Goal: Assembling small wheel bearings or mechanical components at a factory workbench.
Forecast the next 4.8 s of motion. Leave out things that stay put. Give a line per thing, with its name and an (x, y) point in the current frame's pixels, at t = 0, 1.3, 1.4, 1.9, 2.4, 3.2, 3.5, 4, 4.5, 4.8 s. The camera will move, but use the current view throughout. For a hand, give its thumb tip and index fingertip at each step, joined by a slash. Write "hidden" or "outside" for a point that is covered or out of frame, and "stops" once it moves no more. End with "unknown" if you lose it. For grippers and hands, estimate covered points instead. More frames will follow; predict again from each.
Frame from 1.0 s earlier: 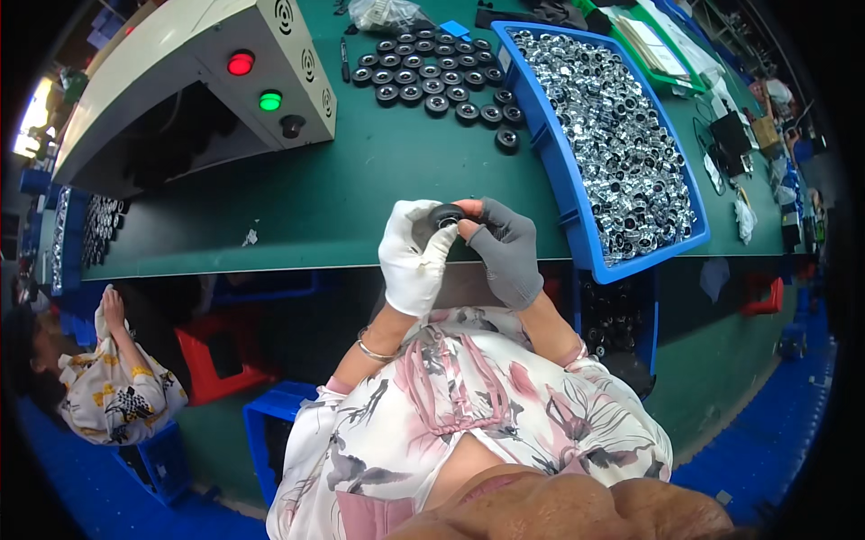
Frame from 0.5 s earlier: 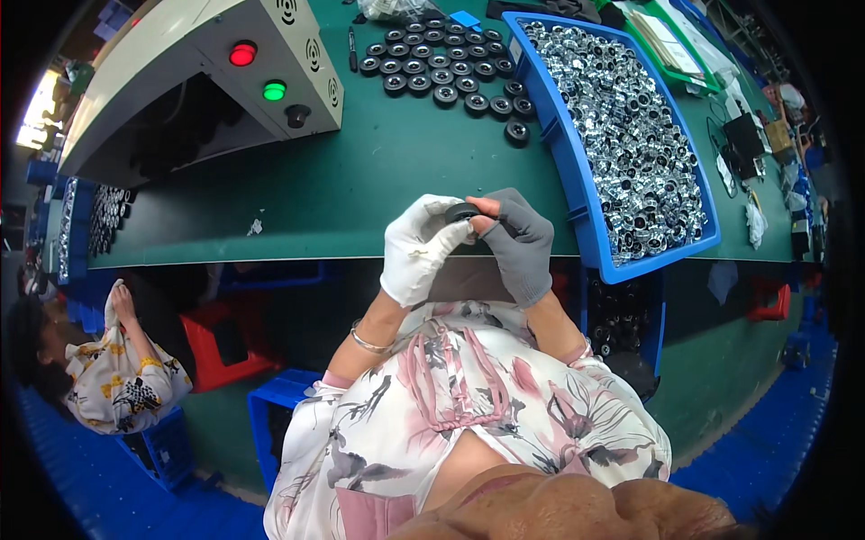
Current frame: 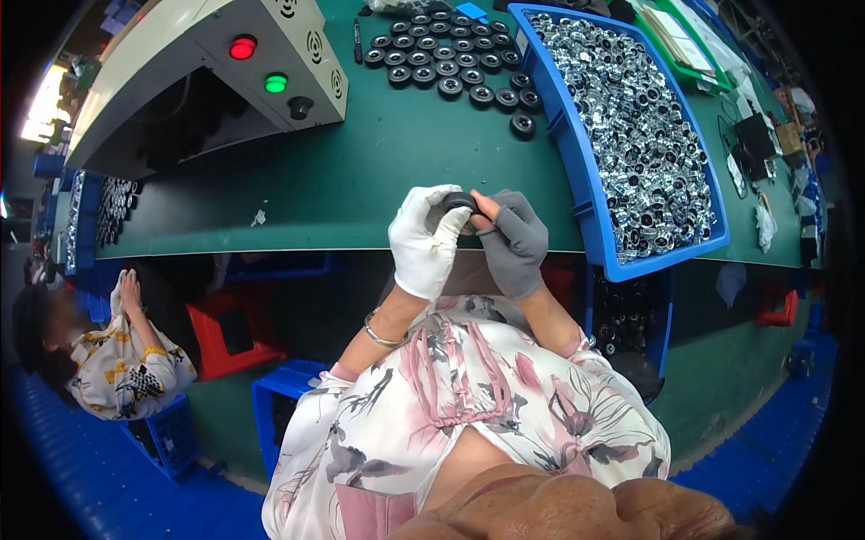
small black wheel with chrome hub: (459, 205) (460, 197) (463, 195) (459, 194) (463, 187) (464, 189) (466, 194) (470, 202) (469, 198) (465, 195)
left hand: (463, 207)/(455, 191) (462, 202)/(460, 184) (463, 201)/(458, 178) (457, 199)/(450, 181) (463, 197)/(457, 179) (456, 194)/(455, 172) (466, 203)/(449, 165) (462, 200)/(459, 169) (456, 194)/(470, 180) (450, 188)/(475, 181)
right hand: (475, 217)/(474, 192) (476, 209)/(470, 185) (476, 204)/(468, 178) (476, 202)/(461, 179) (478, 198)/(466, 173) (481, 191)/(468, 176) (479, 194)/(472, 191) (473, 214)/(467, 181) (474, 215)/(473, 179) (463, 213)/(467, 176)

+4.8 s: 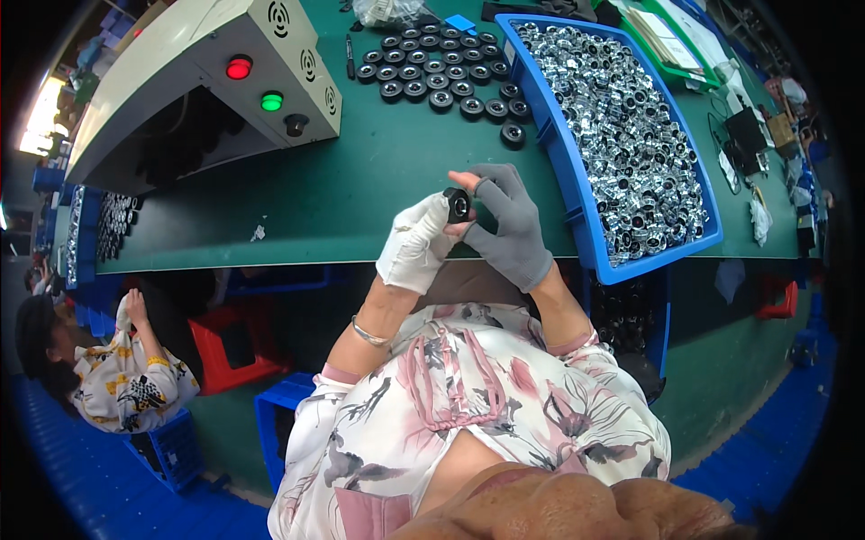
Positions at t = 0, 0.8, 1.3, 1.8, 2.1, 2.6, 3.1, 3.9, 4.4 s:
small black wheel with chrome hub: (457, 205) (458, 210) (464, 204) (469, 197) (447, 205) (453, 211) (462, 253) (469, 180) (472, 140)
left hand: (442, 200)/(467, 192) (440, 210)/(469, 201) (474, 224)/(458, 182) (439, 222)/(421, 190) (451, 221)/(435, 186) (463, 225)/(450, 199) (456, 255)/(447, 219) (418, 275)/(413, 253) (394, 288)/(394, 270)
right hand: (456, 223)/(458, 187) (469, 218)/(465, 187) (485, 216)/(479, 177) (495, 191)/(459, 186) (468, 198)/(446, 191) (465, 208)/(464, 202) (487, 255)/(466, 237) (447, 140)/(459, 117) (469, 307)/(465, 293)

